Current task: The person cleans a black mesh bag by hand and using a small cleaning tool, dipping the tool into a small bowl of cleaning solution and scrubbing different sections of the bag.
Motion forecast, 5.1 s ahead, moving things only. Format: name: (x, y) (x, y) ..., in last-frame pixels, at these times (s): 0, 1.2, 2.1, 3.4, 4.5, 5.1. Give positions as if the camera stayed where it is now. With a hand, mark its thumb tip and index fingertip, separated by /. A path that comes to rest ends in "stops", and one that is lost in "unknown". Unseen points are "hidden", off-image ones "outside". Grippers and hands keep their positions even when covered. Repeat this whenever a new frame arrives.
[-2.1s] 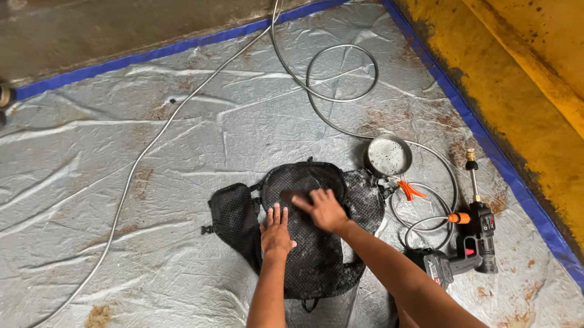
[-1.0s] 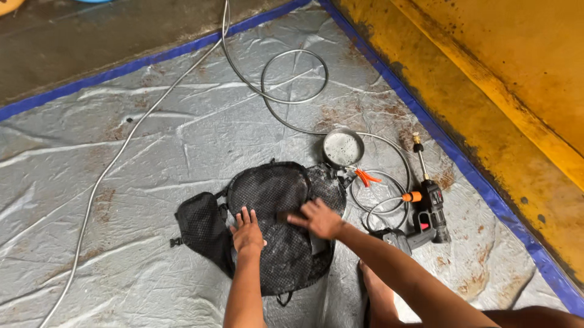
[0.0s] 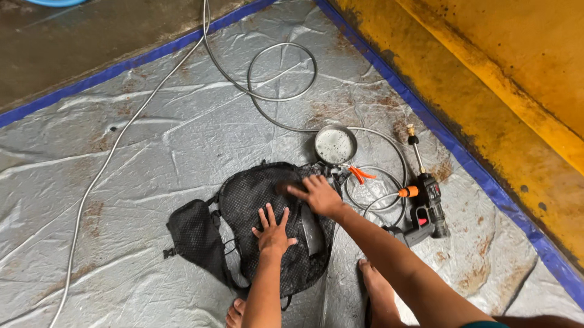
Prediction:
small brown scrub brush: (287, 189) (333, 141) (274, 177) (249, 169) (251, 171) (264, 166)
left hand: (294, 240)/(286, 210) (294, 240)/(285, 210) (294, 241)/(285, 209) (269, 228)/(254, 207) (274, 240)/(257, 206) (271, 239)/(254, 205)
right hand: (305, 198)/(288, 191) (336, 154)/(336, 140) (282, 182)/(275, 180) (265, 181)/(257, 167) (254, 186)/(248, 174) (273, 179)/(264, 164)

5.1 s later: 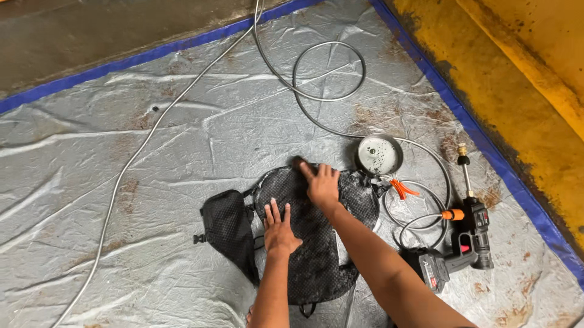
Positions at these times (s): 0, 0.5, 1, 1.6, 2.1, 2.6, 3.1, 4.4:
small brown scrub brush: (301, 166) (302, 176) (312, 192) (302, 198) (323, 180) (317, 166) (320, 185) (291, 196)
left hand: (301, 242)/(287, 205) (301, 242)/(286, 206) (307, 248)/(283, 206) (303, 240)/(276, 214) (319, 232)/(328, 214) (319, 233)/(327, 215) (320, 233)/(327, 215) (302, 271)/(298, 229)
right hand: (309, 181)/(301, 164) (308, 189)/(295, 175) (315, 214)/(314, 195) (305, 214)/(306, 202) (327, 192)/(321, 181) (318, 176)/(312, 165) (326, 200)/(319, 185) (316, 210)/(292, 199)

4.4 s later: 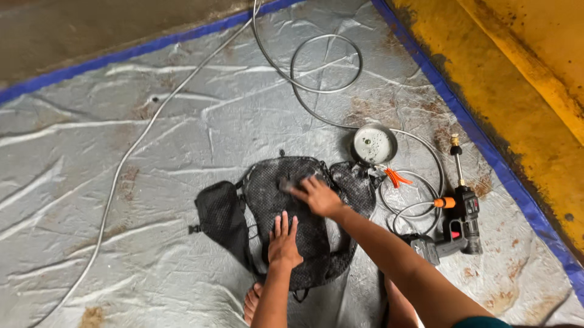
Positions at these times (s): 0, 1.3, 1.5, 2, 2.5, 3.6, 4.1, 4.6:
small brown scrub brush: (288, 186) (279, 181) (280, 179) (273, 179) (251, 201) (288, 181) (309, 187) (314, 241)
left hand: (298, 258)/(294, 218) (304, 262)/(296, 218) (299, 257)/(296, 217) (301, 258)/(298, 221) (302, 255)/(297, 218) (298, 255)/(296, 217) (295, 255)/(295, 215) (305, 255)/(298, 233)
right hand: (313, 200)/(289, 189) (282, 193)/(273, 181) (304, 194)/(278, 178) (283, 190)/(270, 174) (273, 205)/(248, 204) (285, 179)/(295, 197) (315, 206)/(308, 188) (324, 262)/(313, 240)

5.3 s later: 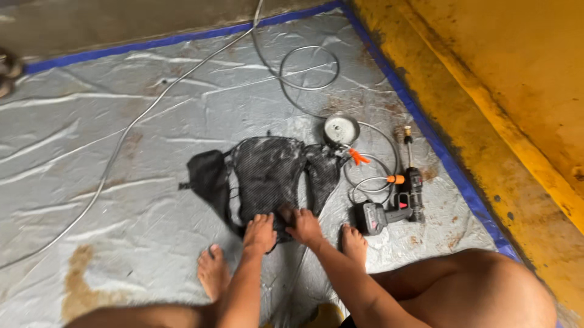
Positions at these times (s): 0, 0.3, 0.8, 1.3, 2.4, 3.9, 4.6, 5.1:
black mesh bag: (268, 185) (267, 184) (265, 174) (268, 177) stops
small brown scrub brush: (287, 213) (277, 199) (278, 165) (274, 195) (295, 201) (298, 170) (304, 161) (295, 167)
left hand: (277, 231)/(271, 214) (278, 220)/(266, 199) (279, 193)/(266, 171) (269, 217)/(266, 204) (287, 229)/(276, 212) (287, 230)/(290, 211) stops
right hand: (287, 231)/(294, 211) (276, 208)/(285, 196) (275, 174)/(286, 165) (278, 205)/(279, 188) (299, 216)/(293, 198) (303, 182)/(293, 167) (307, 177)/(304, 160) (298, 177)/(293, 163)

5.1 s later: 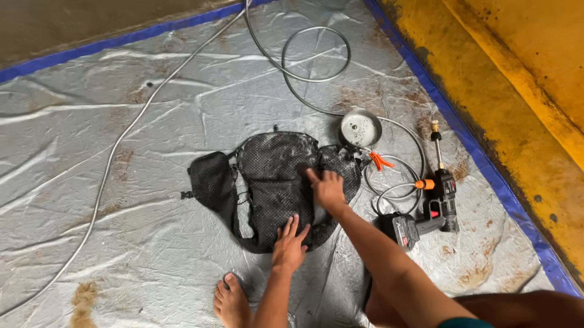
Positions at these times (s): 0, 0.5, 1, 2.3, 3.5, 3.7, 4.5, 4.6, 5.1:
black mesh bag: (276, 189) (279, 189) (281, 188) (281, 192) (281, 189) (279, 188) (287, 181) (289, 183) (292, 177)
small brown scrub brush: (310, 174) (279, 189) (259, 200) (247, 186) (286, 192) (285, 198) (307, 170) (310, 170) (302, 195)
left hand: (306, 247)/(308, 225) (291, 243)/(270, 222) (292, 246)/(272, 223) (293, 234)/(273, 225) (285, 233)/(275, 223) (301, 235)/(281, 211) (322, 212)/(317, 193) (301, 195)/(301, 184) (264, 212)/(255, 196)
right hand: (314, 186)/(307, 169) (289, 202)/(279, 188) (270, 211)/(257, 206) (266, 190)/(246, 188) (299, 200)/(289, 188) (298, 207)/(283, 194) (317, 175)/(309, 164) (321, 171)/(314, 163) (311, 205)/(310, 188)

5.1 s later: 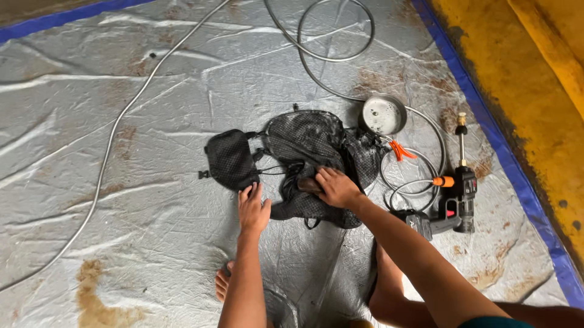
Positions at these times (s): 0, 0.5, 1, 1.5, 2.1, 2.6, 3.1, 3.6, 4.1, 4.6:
black mesh bag: (299, 166) (316, 200) (317, 200) (326, 196) (320, 197) (324, 201) (327, 202) (327, 194) (330, 191) (331, 186)
small brown scrub brush: (309, 185) (293, 226) (331, 174) (272, 187) (292, 170) (314, 186) (345, 158) (376, 115) (371, 109) (291, 175)
left hand: (269, 201)/(260, 184) (265, 209)/(262, 174) (282, 188)/(276, 165) (273, 202)/(270, 200) (270, 202)/(266, 204) (274, 197)/(265, 198) (300, 207)/(281, 184) (291, 196)/(280, 168) (292, 193)/(282, 166) (313, 229)/(303, 208)
right hand: (318, 196)/(318, 178) (298, 242)/(306, 217) (330, 189)/(341, 176) (275, 201)/(284, 186) (288, 182)/(297, 171) (319, 199)/(326, 184) (334, 163)/(347, 163) (371, 127)/(381, 122) (365, 123)/(378, 108) (293, 184)/(284, 170)

